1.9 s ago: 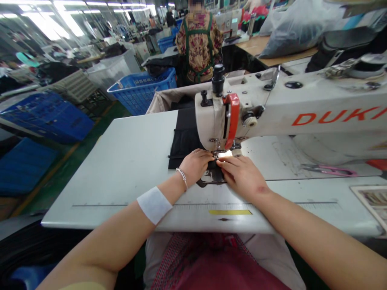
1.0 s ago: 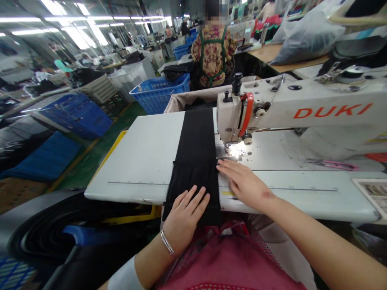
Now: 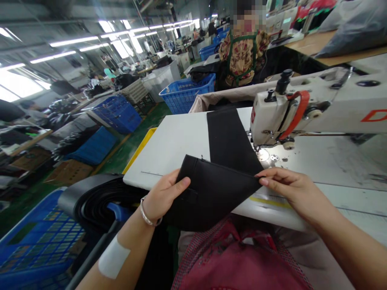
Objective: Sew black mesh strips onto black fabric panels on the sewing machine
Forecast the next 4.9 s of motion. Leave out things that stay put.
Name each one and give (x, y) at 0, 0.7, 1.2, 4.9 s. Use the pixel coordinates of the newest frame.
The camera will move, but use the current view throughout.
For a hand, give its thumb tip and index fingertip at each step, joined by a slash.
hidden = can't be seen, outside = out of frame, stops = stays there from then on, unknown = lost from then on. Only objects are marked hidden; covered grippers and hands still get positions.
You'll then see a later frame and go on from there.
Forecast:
black fabric panel with sewn mesh: (221, 169) (232, 156) (234, 156) hidden
left hand: (191, 179)/(197, 170) (214, 182)/(207, 166) (210, 179)/(204, 165) (165, 241)/(164, 234)
right hand: (261, 182)/(257, 177) (271, 172)/(272, 172) (276, 175)/(277, 173) (273, 202)/(264, 192)

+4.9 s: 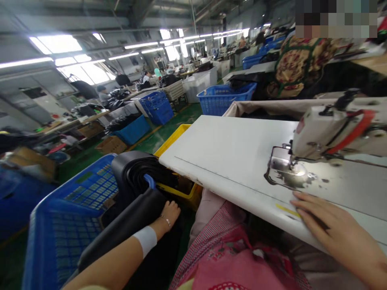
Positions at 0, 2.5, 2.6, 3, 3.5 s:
black fabric panel: (134, 227) (207, 198) (221, 194) (250, 191) (260, 197)
right hand: (304, 218)/(294, 205) (270, 177)/(261, 167) (276, 180)/(265, 170) (292, 201)/(282, 186) (298, 207)/(285, 197)

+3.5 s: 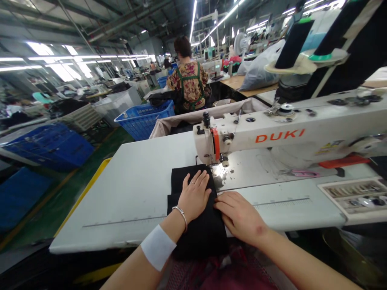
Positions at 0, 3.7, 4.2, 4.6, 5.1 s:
black fabric panel: (197, 222) (187, 198) stops
black mesh strip with bound edge: hidden (254, 211) (266, 222) (243, 230) (246, 238)
right hand: (224, 210)/(213, 207) (270, 218)/(257, 209) (278, 213)/(266, 216) (272, 207)/(269, 217) (272, 208)/(274, 220)

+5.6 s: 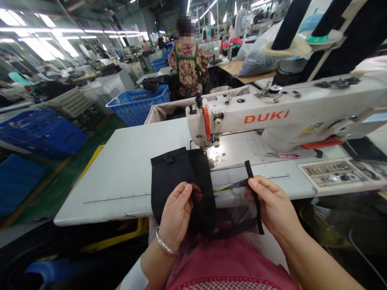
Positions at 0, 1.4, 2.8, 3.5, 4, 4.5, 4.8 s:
black fabric panel: (178, 177) (185, 191) (185, 188) (183, 173) (183, 174) (182, 182) (183, 180)
black mesh strip with bound edge: (227, 209) (189, 191) (188, 187) (187, 178) (188, 176) stops
left hand: (193, 186)/(193, 187) (201, 170)/(206, 161) (201, 165)/(206, 158) (204, 192)/(209, 188) (207, 194)/(213, 189) (207, 179)/(209, 168) (206, 175)/(208, 166)
right hand: (250, 183)/(251, 192) (214, 170)/(205, 164) (213, 170)/(205, 161) (222, 197)/(212, 192) (223, 200)/(212, 197) (219, 200)/(209, 191) (217, 196)/(209, 189)

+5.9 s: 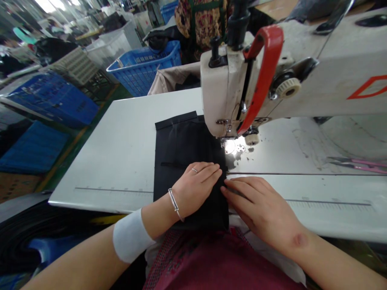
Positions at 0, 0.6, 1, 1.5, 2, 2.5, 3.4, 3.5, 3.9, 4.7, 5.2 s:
black fabric panel: (189, 165) (188, 156) (187, 148) (188, 143) (188, 141) (188, 142) (187, 144) (188, 143) (195, 175) (219, 201) (232, 192)
black mesh strip with bound edge: (195, 155) (191, 141) (188, 134) (187, 130) (186, 128) (185, 130) (186, 131) (186, 131) (182, 139) (192, 198) (184, 197)
left hand: (214, 183)/(223, 174) (214, 170)/(222, 162) (213, 160)/(222, 152) (214, 154)/(223, 147) (214, 152)/(221, 147) (214, 153)/(221, 148) (213, 155)/(222, 149) (214, 155)/(221, 149) (216, 155)/(220, 152) (217, 163)/(226, 158) (213, 170)/(226, 157)
right hand: (235, 203)/(221, 191) (234, 201)/(219, 186) (232, 199)/(220, 181) (231, 196)/(221, 177) (249, 150)/(252, 148) (250, 138)/(251, 136) (230, 175)/(222, 175) (223, 180)/(222, 177) (235, 173)/(244, 172) (257, 189)/(245, 176) (211, 252)/(193, 238)

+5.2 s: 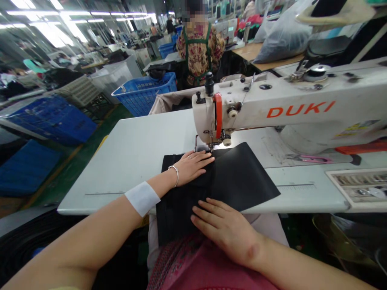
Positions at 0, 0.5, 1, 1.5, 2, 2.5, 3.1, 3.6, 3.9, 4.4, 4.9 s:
black fabric panel: (221, 184) (250, 170) (254, 172) (248, 169) (248, 171) (248, 170) (244, 173) (242, 171) (241, 169) (240, 161) (239, 154)
black mesh strip with bound edge: (184, 191) (191, 184) (192, 171) (192, 173) (192, 175) (193, 176) (190, 176) (191, 174) (191, 172) (191, 166) (192, 160)
left hand: (206, 170)/(216, 159) (204, 171)/(214, 158) (219, 213)/(219, 185) (217, 205)/(218, 198) (218, 201)/(220, 202) (216, 206)/(221, 204) (217, 178)/(218, 169) (214, 178)/(217, 166) (214, 176)/(217, 164) (214, 169)/(217, 158) (213, 162)/(214, 155)
right hand: (207, 228)/(193, 219) (340, 178)/(309, 163) (288, 193)/(272, 175) (236, 192)/(226, 187) (237, 194)/(226, 188) (237, 194)/(227, 187) (228, 212)/(215, 200) (227, 207)/(214, 202) (226, 205)/(214, 200) (224, 197)/(214, 191) (223, 191)/(213, 182)

